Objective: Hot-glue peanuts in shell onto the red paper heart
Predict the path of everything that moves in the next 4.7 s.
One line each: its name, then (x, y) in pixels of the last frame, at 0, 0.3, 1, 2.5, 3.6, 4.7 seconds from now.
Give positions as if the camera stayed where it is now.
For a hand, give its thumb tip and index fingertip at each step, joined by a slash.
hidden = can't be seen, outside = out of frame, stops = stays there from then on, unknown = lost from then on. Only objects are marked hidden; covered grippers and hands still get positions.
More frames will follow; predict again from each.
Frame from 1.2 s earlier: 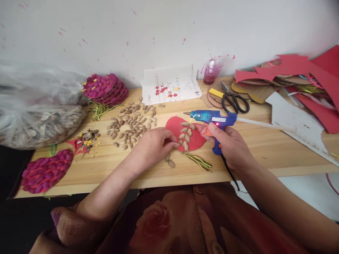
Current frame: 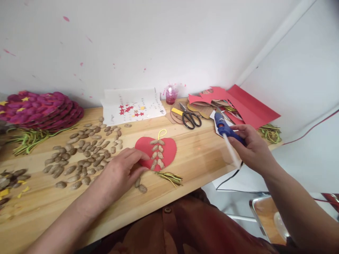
blue hot glue gun: (223, 126) (228, 132) (227, 137) stops
left hand: (147, 165)/(148, 163) (146, 165)/(149, 163) (146, 163)/(151, 165) (154, 163)/(157, 160) (153, 164)/(157, 161) (152, 162)/(157, 164)
right hand: (227, 137)/(229, 129) (236, 141)/(236, 134) (236, 144)/(235, 137) (164, 163)/(160, 160) (164, 163)/(160, 162) (164, 163)/(161, 164)

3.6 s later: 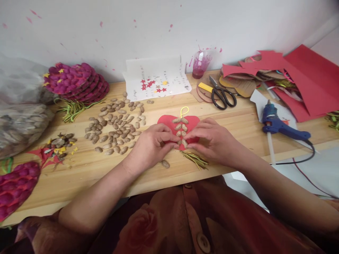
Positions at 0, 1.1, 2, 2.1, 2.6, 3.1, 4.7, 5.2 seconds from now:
blue hot glue gun: (273, 122) (273, 122) (273, 122) (273, 122) (273, 122) (273, 122) outside (229, 95)
left hand: (177, 143)/(181, 140) (176, 141)/(181, 143) (173, 153)/(187, 142) (175, 154)/(187, 143) (180, 155)/(186, 143) (177, 157)/(185, 144) (181, 158)/(186, 144) (182, 159)/(187, 145)
right hand: (188, 144)/(185, 142) (188, 143)/(186, 144) (194, 142)/(186, 137) (194, 142)/(187, 138) (197, 142)/(186, 139) (246, 129)/(238, 120) (302, 132)/(307, 139) (221, 104)/(207, 109)

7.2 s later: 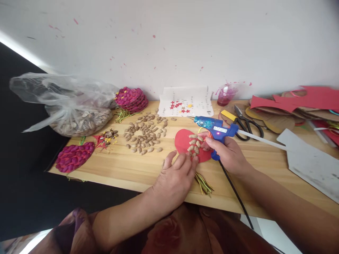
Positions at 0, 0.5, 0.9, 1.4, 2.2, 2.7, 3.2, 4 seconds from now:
blue hot glue gun: (217, 129) (218, 129) (219, 129) (215, 128) (217, 128) (222, 126) (232, 122) (230, 123)
left hand: (191, 173)/(197, 158) (192, 174)/(197, 157) (192, 174)/(196, 158) (191, 174)/(196, 158) (189, 173)/(196, 159) (161, 153)/(167, 147) (155, 161)/(160, 157) (159, 163)/(168, 155)
right hand: (204, 137)/(198, 136) (205, 136)/(201, 135) (204, 136)/(201, 134) (204, 136)/(199, 134) (203, 135)/(198, 134) (209, 134)/(202, 133) (218, 130)/(211, 129) (215, 131)/(210, 132)

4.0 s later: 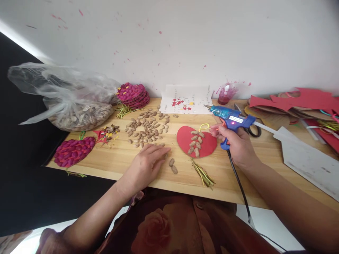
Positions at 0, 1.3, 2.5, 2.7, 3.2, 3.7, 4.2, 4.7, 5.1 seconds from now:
left hand: (163, 158)/(171, 149) (163, 149)/(166, 148) (156, 114)/(159, 115) (152, 110)/(157, 112) (149, 116)/(152, 116) (156, 114)/(151, 116) (134, 108)/(139, 109) (138, 118)/(142, 119) (144, 120)/(149, 121)
right hand: (218, 126)/(213, 128) (216, 127)/(213, 130) (220, 124)/(217, 128) (220, 124)/(219, 129) (219, 125)/(217, 128) (219, 124)/(217, 127) (218, 124)/(218, 128) (217, 133)/(221, 145) unknown

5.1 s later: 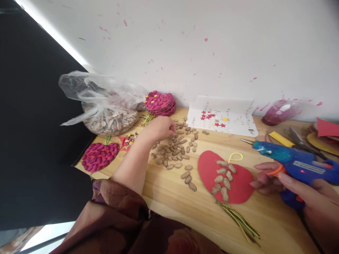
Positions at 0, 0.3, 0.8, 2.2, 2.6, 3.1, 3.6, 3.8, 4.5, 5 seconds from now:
left hand: (170, 134)/(174, 135) (173, 133)/(175, 134) (181, 126)/(180, 126) (171, 114)/(168, 118) (185, 129)/(187, 129) (179, 125)/(184, 125) (177, 125)/(181, 126) (182, 127)/(186, 127) (184, 126)/(185, 126) (183, 124)/(185, 125)

